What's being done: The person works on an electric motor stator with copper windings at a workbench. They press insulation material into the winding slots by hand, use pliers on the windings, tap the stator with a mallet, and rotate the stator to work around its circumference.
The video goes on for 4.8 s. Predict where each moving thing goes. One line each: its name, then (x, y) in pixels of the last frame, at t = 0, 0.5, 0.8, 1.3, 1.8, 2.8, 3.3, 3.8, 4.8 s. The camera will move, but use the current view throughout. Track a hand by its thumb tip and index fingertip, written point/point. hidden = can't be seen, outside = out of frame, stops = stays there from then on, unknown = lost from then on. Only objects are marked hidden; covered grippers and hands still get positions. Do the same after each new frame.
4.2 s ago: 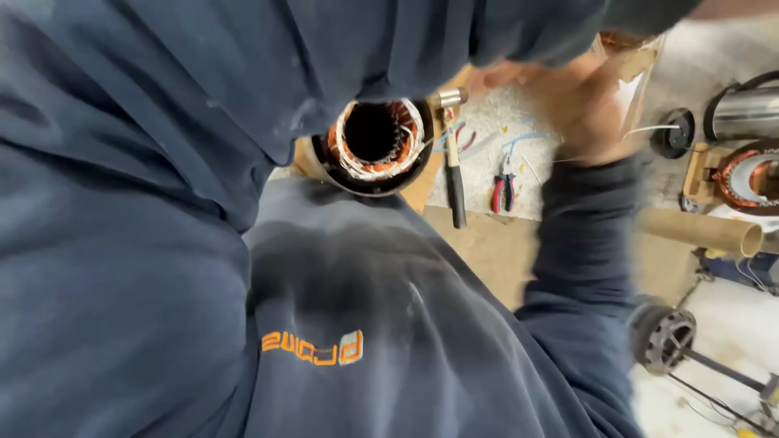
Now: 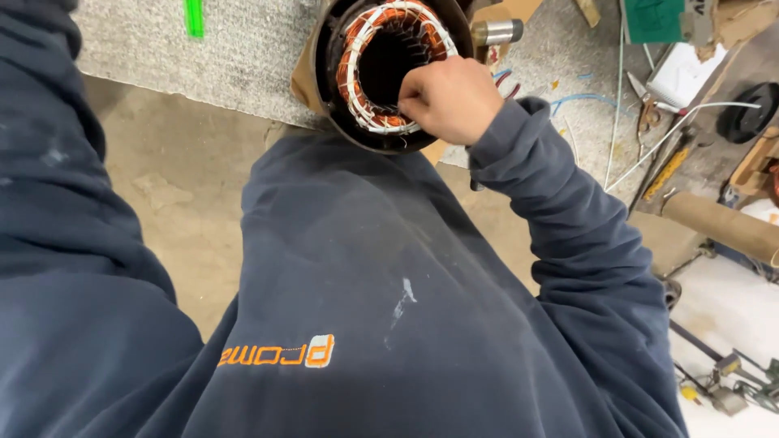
thin white lacing cord: hidden (408, 134) (415, 139) (417, 144) (424, 144) (442, 109) (448, 117) (450, 123) (437, 133)
right hand: (404, 107)/(405, 101) (430, 114)/(432, 110) (418, 155)/(428, 142) (427, 165)/(420, 148) (426, 171)/(429, 161) (483, 127)/(474, 130) (493, 127)/(478, 127) (494, 131)/(479, 133) (451, 125)/(453, 148)

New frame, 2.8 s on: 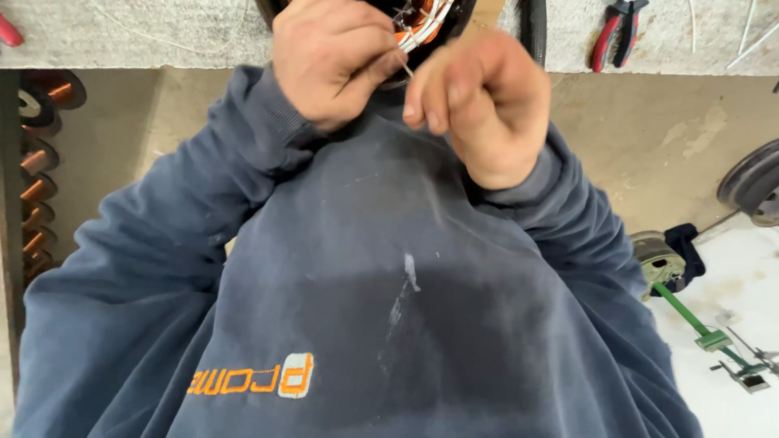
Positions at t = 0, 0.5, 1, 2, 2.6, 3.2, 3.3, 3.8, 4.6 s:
thin white lacing cord: (407, 69) (412, 86) (421, 91) (411, 101) (415, 32) outside outside outside (396, 22)
left hand: (395, 66)/(389, 55) (401, 92)/(385, 85) (410, 104)/(371, 104) (409, 117)/(396, 108) (386, 55)/(391, 42) (357, 31)/(361, 30) (356, 30)/(362, 30) (350, 33)/(359, 28) (345, 50)/(357, 36)
right hand: (463, 103)/(459, 97) (473, 110)/(460, 97) (482, 105)/(471, 98) (427, 90)/(442, 114) (454, 2)/(444, 16) (491, 21)/(482, 13) (456, 30)/(428, 14) outside (438, 33)/(440, 27)

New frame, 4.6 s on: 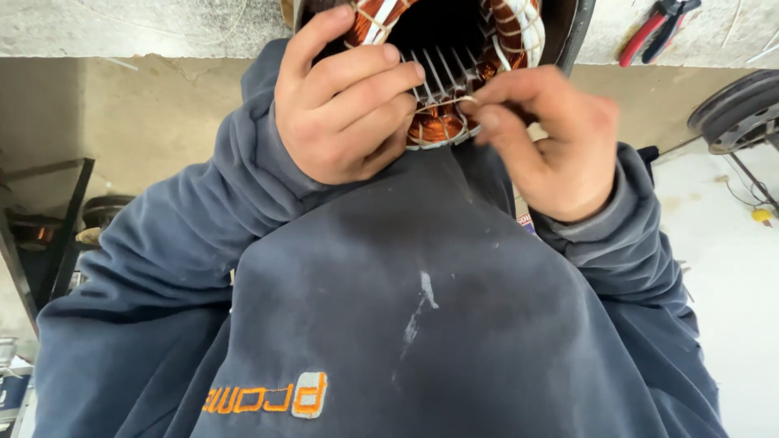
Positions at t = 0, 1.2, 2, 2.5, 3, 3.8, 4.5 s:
motor stator with copper windings: (438, 43) hidden hidden (426, 28) outside (440, 4) outside
thin white lacing cord: (446, 102) (476, 94) (458, 71) (445, 55) (437, 61) stops

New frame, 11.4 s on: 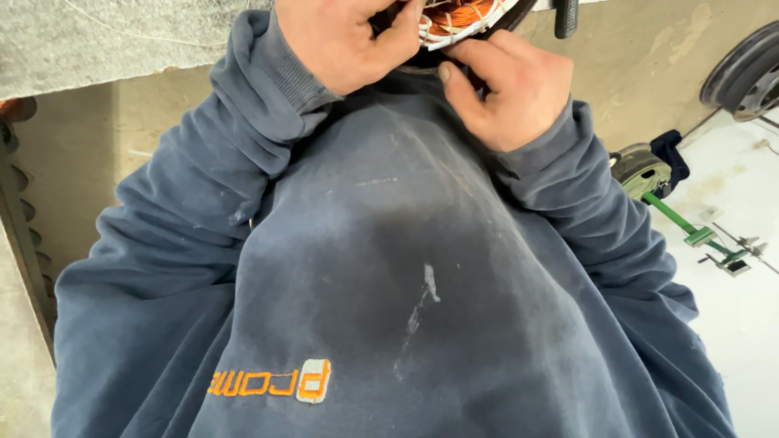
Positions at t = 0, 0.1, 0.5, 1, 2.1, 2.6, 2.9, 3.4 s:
motor stator with copper windings: (438, 12) (435, 8) outside outside (410, 14) stops
thin white lacing cord: (436, 5) (435, 3) outside (401, 10) (410, 14) (403, 14) stops
right hand: (452, 73)/(454, 55) (448, 70)/(454, 59) (444, 63)/(458, 60) (414, 61)/(424, 57) (408, 93)/(409, 67) (412, 98)/(412, 78) (410, 93)/(411, 70) (410, 95)/(418, 75)

